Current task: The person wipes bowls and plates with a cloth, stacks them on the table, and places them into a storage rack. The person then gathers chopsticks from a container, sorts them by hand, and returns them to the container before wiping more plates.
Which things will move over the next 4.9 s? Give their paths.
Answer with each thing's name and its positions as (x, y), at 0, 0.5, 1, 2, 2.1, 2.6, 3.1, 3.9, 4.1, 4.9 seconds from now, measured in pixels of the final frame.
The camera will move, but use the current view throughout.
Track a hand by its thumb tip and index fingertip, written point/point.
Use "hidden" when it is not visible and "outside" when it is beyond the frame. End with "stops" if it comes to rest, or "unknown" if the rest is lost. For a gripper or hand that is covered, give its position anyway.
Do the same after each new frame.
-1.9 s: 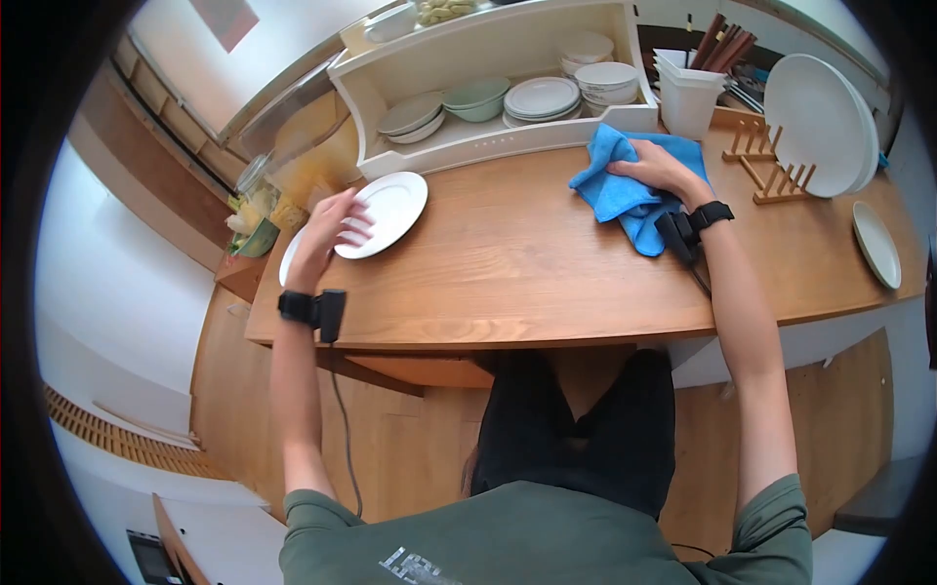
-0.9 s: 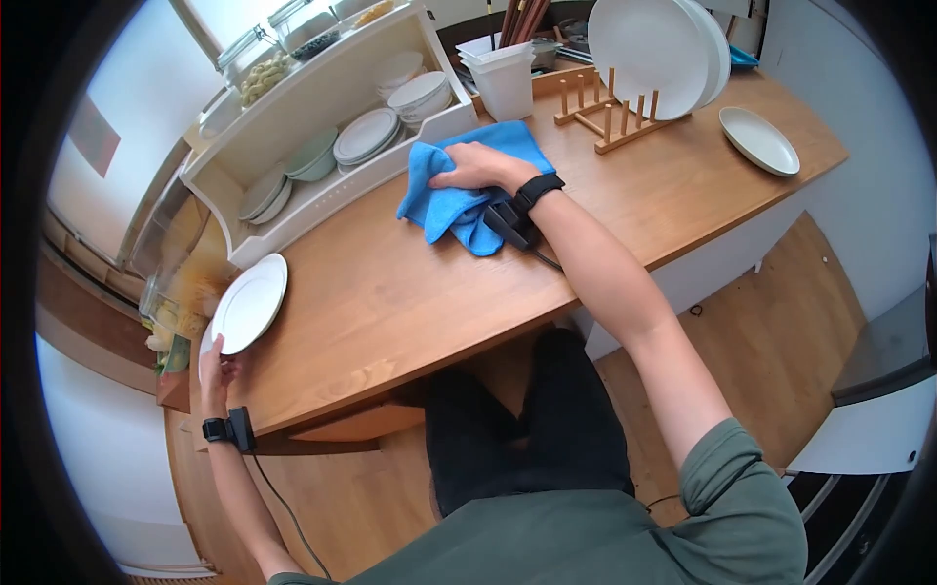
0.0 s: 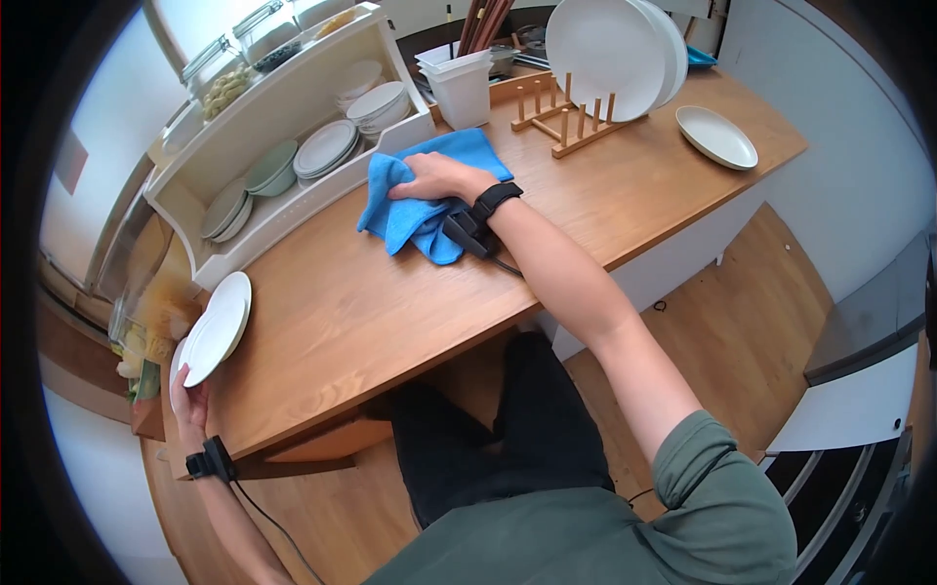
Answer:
blue cloth: (422, 206) (415, 196) (354, 188) (339, 232) (309, 248) (314, 272) (357, 224) (347, 262) (376, 234) (344, 240)
white wide-rimmed plate: (214, 332) (261, 249) (334, 243) (354, 256) (352, 255) (348, 260) (352, 255) (345, 257) (349, 251) (344, 249)
left hand: (185, 361)/(191, 352) (216, 284)/(228, 272) (277, 247)/(297, 244) (274, 242)/(314, 240) (272, 243)/(313, 239) (266, 244)/(309, 240) (279, 241)/(316, 239) (278, 242)/(307, 238) stops
right hand: (392, 196)/(401, 181) (389, 169)/(394, 153) (370, 170)/(355, 143) (323, 245)/(313, 216) (306, 269)/(291, 241) (341, 294)/(313, 298) (351, 221)/(330, 210) (371, 277)/(353, 288) (380, 228)/(369, 230) (334, 222)/(316, 192)

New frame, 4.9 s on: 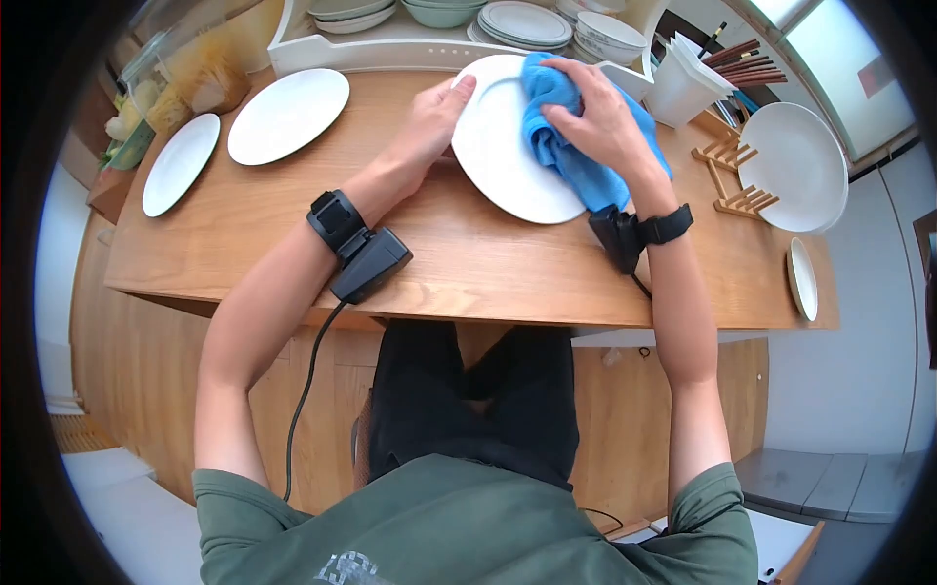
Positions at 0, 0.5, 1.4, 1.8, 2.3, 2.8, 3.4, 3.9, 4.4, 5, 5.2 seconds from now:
blue cloth: (583, 146) (551, 159) (619, 120) (635, 139) (628, 155) (661, 101) (608, 173) stops
white wide-rimmed plate: (523, 139) (479, 84) (497, 77) (520, 109) (508, 91) (468, 61) (482, 62) (520, 65) (633, 84) (828, 164) (808, 158)
left hand: (470, 73)/(491, 94) (410, 56)/(438, 64) (397, 57)/(423, 57) (427, 64)/(453, 70) (426, 60)/(447, 64) (378, 57)/(398, 54) (391, 48)/(414, 43) (429, 55)/(456, 55) (491, 79)/(522, 92) (487, 78)/(519, 92) (479, 76)/(511, 92)
right hand: (547, 108)/(545, 63) (517, 140)/(509, 94) (628, 62)/(607, 56) (637, 62)/(606, 62) (621, 68)/(589, 67) (714, 66)/(699, 65) (608, 65)/(573, 90) (595, 74)/(577, 77) (715, 80)/(702, 75) (862, 168)/(862, 174) (840, 152)/(844, 159)

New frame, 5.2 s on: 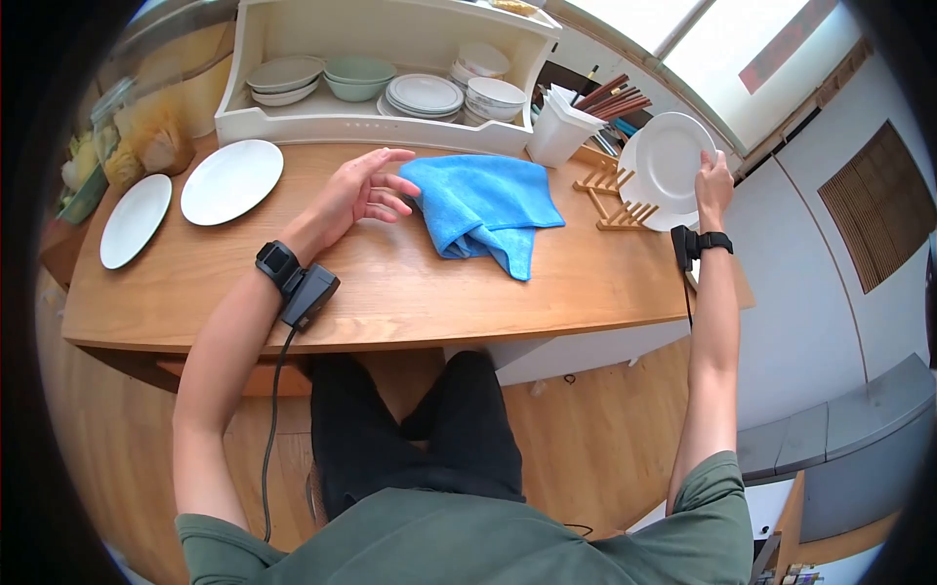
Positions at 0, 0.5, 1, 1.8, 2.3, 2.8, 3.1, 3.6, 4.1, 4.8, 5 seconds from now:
blue cloth: (486, 206) (486, 206) (486, 206) (486, 206) (467, 202) (497, 209) (496, 203) (503, 197) (520, 195) (487, 165) (464, 169)
white wide-rimmed plate: (675, 164) (652, 179) stops
small white plate: (135, 221) (135, 221) (135, 221) (135, 221) (135, 221) (135, 221) (136, 218) (112, 232) (275, 132) (413, 198) (402, 186)
left hand: (388, 148)/(413, 158) (390, 150)/(415, 163) (393, 151)/(417, 167) (364, 143)/(385, 157) (228, 165)/(242, 171) (99, 235)/(107, 268) (115, 239)/(108, 268) (84, 244)/(85, 238) (225, 131)/(235, 124) (370, 131)/(390, 153) (350, 125)/(374, 149)
right hand: (706, 149)/(712, 154) (676, 161)/(688, 162) (680, 173)/(688, 163) (570, 151)/(564, 135) (427, 195)/(424, 170) (422, 181)/(425, 145) (408, 197)/(410, 188) (415, 203)/(436, 170) (437, 190)/(430, 148) (423, 181)/(411, 134) (425, 200)/(388, 166)

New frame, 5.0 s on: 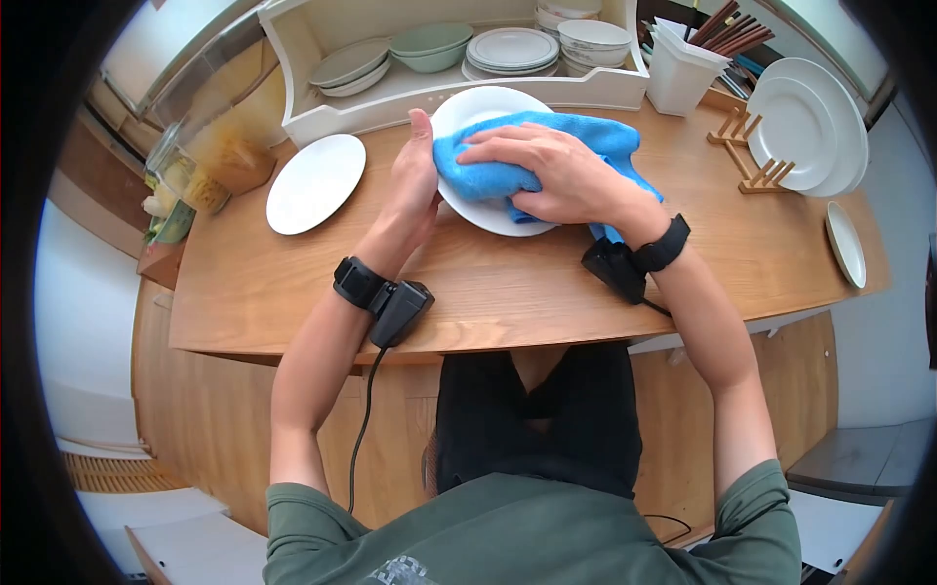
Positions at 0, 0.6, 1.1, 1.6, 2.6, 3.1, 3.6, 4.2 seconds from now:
blue cloth: (545, 158) (579, 147) (548, 151) (588, 139) (596, 137) (529, 125) (569, 101) (533, 97)
small white plate: (501, 161) (497, 161) (523, 184) (521, 182) (483, 145) (458, 107) (507, 146) (507, 150)
left hand: (414, 108)/(457, 125) (405, 113)/(448, 126) (439, 112)/(482, 129) (445, 117)/(486, 134) (412, 117)/(439, 119) (389, 111)/(423, 103) (434, 116)/(472, 118) (419, 112)/(472, 114)
right hand: (526, 180)/(470, 147) (565, 143)/(533, 110) (528, 161)/(486, 127) (583, 136)/(538, 127) (568, 141)/(523, 119) (529, 165)/(462, 153) (558, 123)/(505, 101) (525, 149)/(464, 129)

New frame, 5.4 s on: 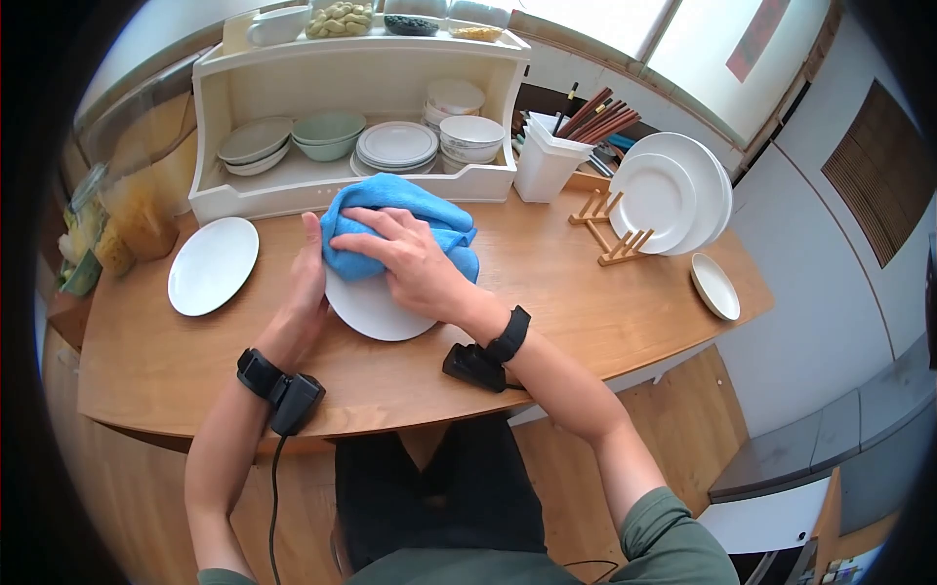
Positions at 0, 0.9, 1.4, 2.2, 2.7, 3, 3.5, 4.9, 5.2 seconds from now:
blue cloth: (398, 222) (516, 219) (558, 256) (558, 256) (558, 256) (558, 256) (558, 256) (496, 217) (472, 196)
small white plate: (384, 275) (336, 218) (373, 215) (677, 176) (649, 199) (635, 205) stops
white shallow dish: (214, 266) (214, 266) (214, 266) (214, 266) (214, 266) (214, 266) (214, 266) (242, 261) (340, 241)
left hand: (310, 212)/(355, 224) (268, 209)/(295, 205) (281, 207)/(318, 198) (303, 206)/(350, 201) (301, 205)/(344, 205) (300, 205)/(342, 205) (300, 214)/(327, 215) (206, 282)/(214, 274) (299, 253)/(311, 243)
right hand: (391, 262)/(341, 246) (508, 223)/(486, 201) (412, 218)/(412, 221) (709, 171)/(719, 170) (674, 183)/(684, 180) (659, 193)/(669, 189) (662, 180)/(675, 182) (454, 231)/(442, 189) (448, 220)/(435, 169)

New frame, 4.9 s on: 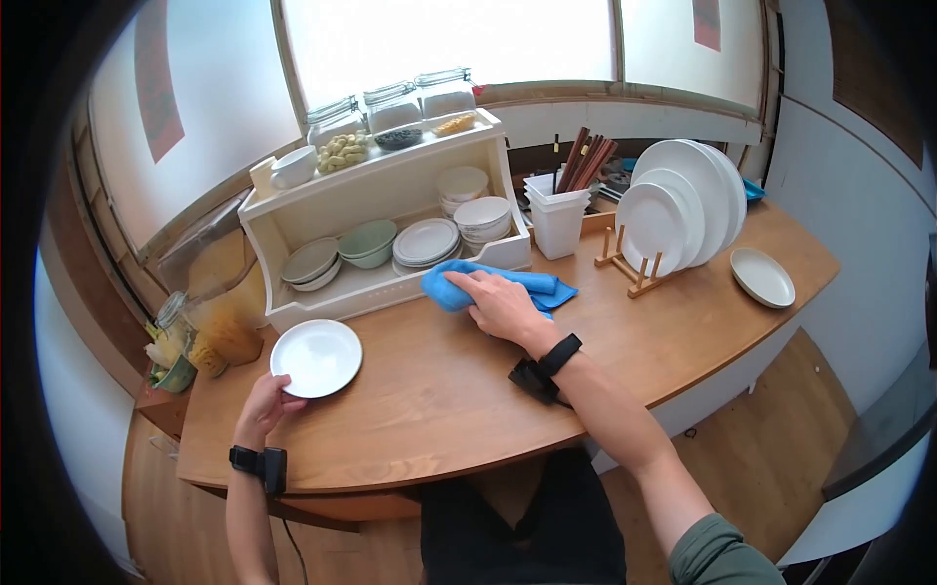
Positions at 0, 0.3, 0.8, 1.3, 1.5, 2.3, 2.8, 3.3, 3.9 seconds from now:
blue cloth: (495, 288) (460, 280) (433, 304) (464, 279) (447, 292) (554, 295) (519, 308) stops
white shallow dish: (316, 358) (387, 333) (421, 313) (436, 325) (448, 335) (421, 321) (414, 315) (440, 300) (637, 205)
left hand: (289, 376)/(296, 370) (356, 347)/(366, 338) (403, 334)/(403, 312) (402, 329)/(407, 311) (403, 323)/(423, 320) (374, 315)/(391, 312) (366, 313)/(384, 307) (404, 324)/(422, 320) (404, 326)/(424, 321)
right hand: (474, 306)/(454, 275) (462, 300)/(436, 264) (445, 341)/(405, 321) (465, 305)/(438, 275) (448, 328)/(414, 299) (524, 301)/(512, 287) (449, 301)/(454, 295) (474, 264)/(482, 264) (670, 173)/(676, 169)

